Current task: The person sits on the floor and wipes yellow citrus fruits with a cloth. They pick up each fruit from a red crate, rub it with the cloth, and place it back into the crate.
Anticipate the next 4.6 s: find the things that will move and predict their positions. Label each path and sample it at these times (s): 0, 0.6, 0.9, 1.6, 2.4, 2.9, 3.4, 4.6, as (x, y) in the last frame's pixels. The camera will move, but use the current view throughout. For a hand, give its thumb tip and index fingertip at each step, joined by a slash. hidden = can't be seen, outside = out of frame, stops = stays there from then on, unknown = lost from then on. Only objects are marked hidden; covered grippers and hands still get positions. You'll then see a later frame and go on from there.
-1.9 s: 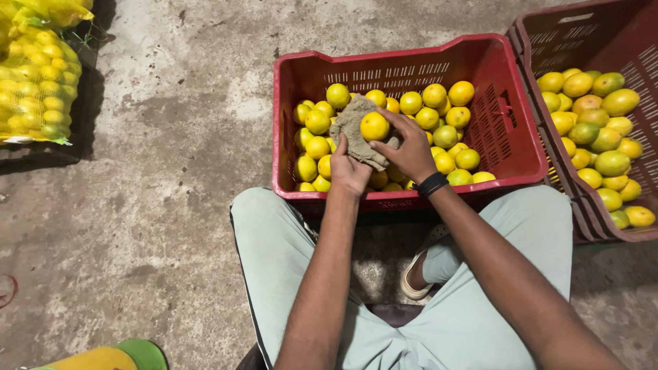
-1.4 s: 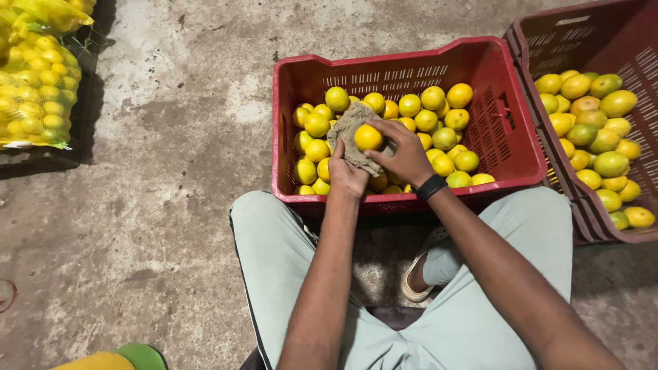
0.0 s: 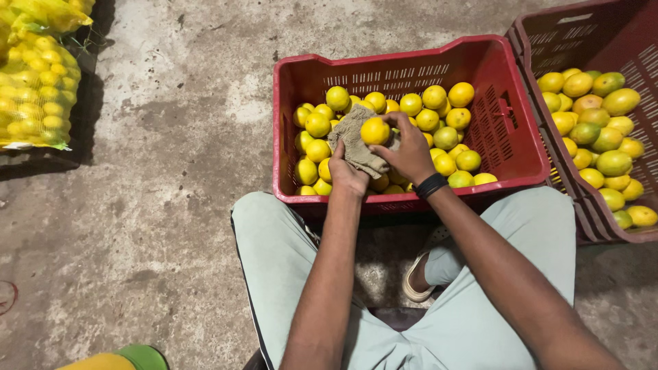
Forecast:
yellow citrus fruit: (375, 132) (363, 153) (373, 141) (369, 138) (377, 128) (381, 129) (373, 137) (366, 140)
right hand: (370, 148)/(386, 118) (365, 169)/(361, 138) (368, 158)/(372, 125) (365, 156)/(370, 122) (374, 143)/(382, 110) (372, 143)/(382, 112) (369, 152)/(372, 119) (366, 159)/(366, 124)

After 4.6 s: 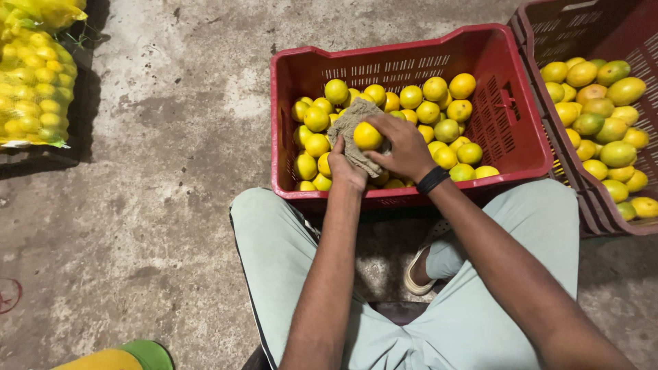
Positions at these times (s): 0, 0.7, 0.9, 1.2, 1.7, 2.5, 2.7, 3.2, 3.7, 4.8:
yellow citrus fruit: (367, 136) (368, 148) (370, 136) (368, 137) (364, 149) (371, 143) (367, 150) stops
left hand: (339, 134)/(356, 124) (341, 138)/(357, 131) (341, 132)/(358, 123) (339, 133)/(356, 123) (342, 140)/(361, 136) (341, 138)/(358, 129) (340, 139)/(357, 131) (341, 141)/(357, 135) (339, 138)/(354, 130) (341, 141)/(359, 139)
right hand: (367, 155)/(367, 119) (362, 164)/(359, 133) (365, 154)/(366, 123) (367, 154)/(369, 123) (365, 160)/(362, 131) (368, 157)/(364, 135) (366, 156)/(367, 135) (368, 159)/(365, 126) (361, 166)/(359, 132) (365, 163)/(362, 136)

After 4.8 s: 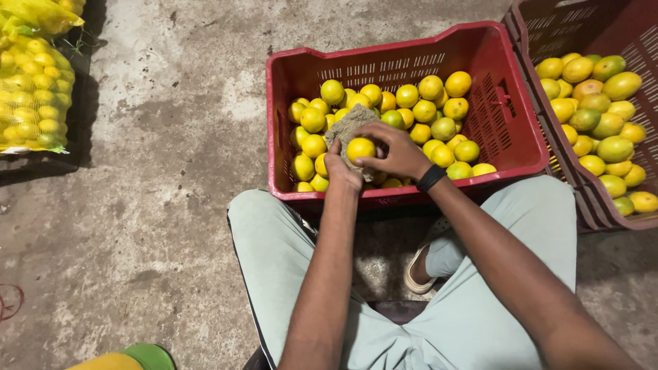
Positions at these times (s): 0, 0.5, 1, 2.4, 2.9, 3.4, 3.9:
yellow citrus fruit: (361, 150) (359, 151) (361, 144) (366, 140) (371, 132) (364, 140) (360, 156)
left hand: (337, 141)/(355, 139) (337, 139)/(356, 135) (336, 138)/(355, 130) (338, 137)/(353, 129) (337, 135)/(354, 126) (338, 139)/(352, 132) (335, 140)/(353, 134)
right hand: (359, 162)/(356, 136) (358, 167)/(351, 134) (359, 156)/(361, 128) (360, 155)/(364, 125) (365, 149)/(369, 117) (361, 157)/(361, 122) (358, 172)/(349, 140)

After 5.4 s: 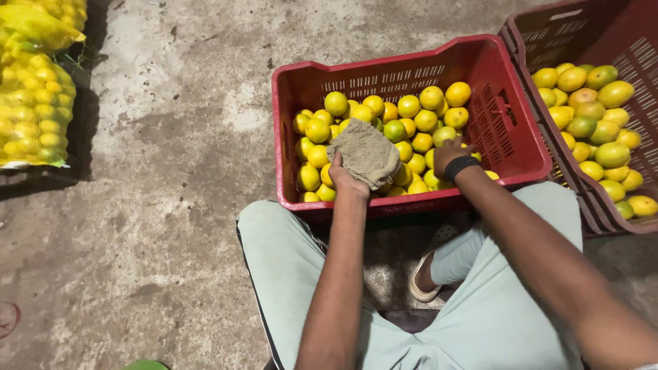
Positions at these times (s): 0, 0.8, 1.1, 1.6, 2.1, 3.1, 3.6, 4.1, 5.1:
yellow citrus fruit: hidden (377, 146) (373, 164) (372, 162) (376, 164) (375, 164) (377, 164) (378, 159) (375, 154)
left hand: (338, 152)/(353, 140) (349, 146)/(368, 137) (350, 149)/(370, 144) (349, 147)/(369, 142) (351, 146)/(368, 140) (352, 148)/(368, 145) (353, 149)/(368, 144) (349, 147)/(365, 140) (351, 143)/(366, 136)
right hand: (436, 172)/(438, 158) (387, 161)/(377, 130) (381, 178)/(372, 151) (378, 172)/(377, 152) (377, 179)/(371, 150) (374, 176)/(370, 154) (375, 174)/(371, 153) (379, 172)/(377, 147) (374, 163)/(380, 140)

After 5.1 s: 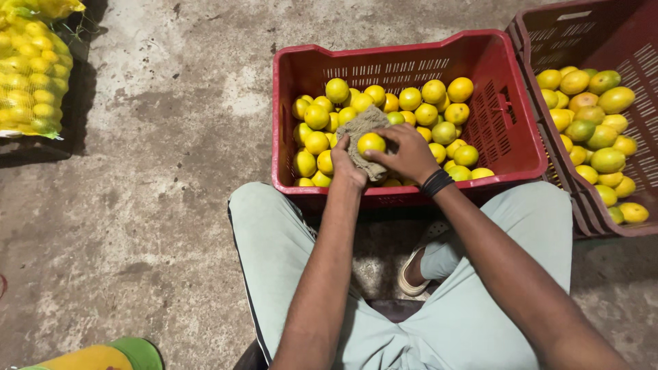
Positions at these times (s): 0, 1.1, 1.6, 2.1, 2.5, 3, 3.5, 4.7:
yellow citrus fruit: (371, 145) (375, 150) (388, 135) (386, 131) (380, 133) (382, 132) (371, 143) (368, 150)
right hand: (370, 155)/(377, 132) (372, 164)/(369, 136) (382, 135)/(401, 119) (377, 141)/(387, 117) (374, 147)/(384, 118) (375, 144)/(385, 116) (370, 153)/(371, 127) (368, 160)/(365, 130)

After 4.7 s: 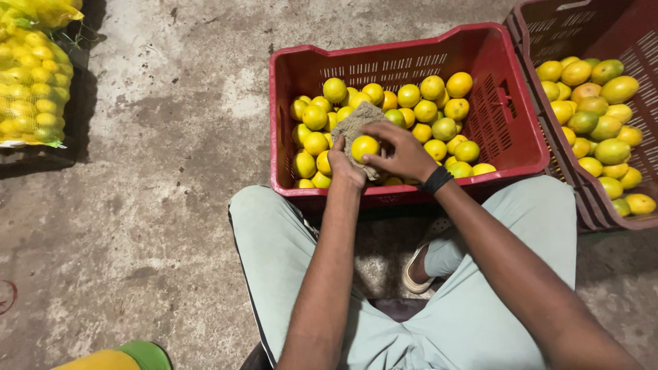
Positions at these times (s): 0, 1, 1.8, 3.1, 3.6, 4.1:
yellow citrus fruit: (365, 149) (373, 140) (371, 146) (371, 145) (379, 135) (378, 135)
right hand: (365, 160)/(362, 129) (371, 157)/(373, 130) (369, 159)/(371, 134) (366, 162)/(368, 130) (372, 148)/(379, 120) (371, 151)/(375, 121)

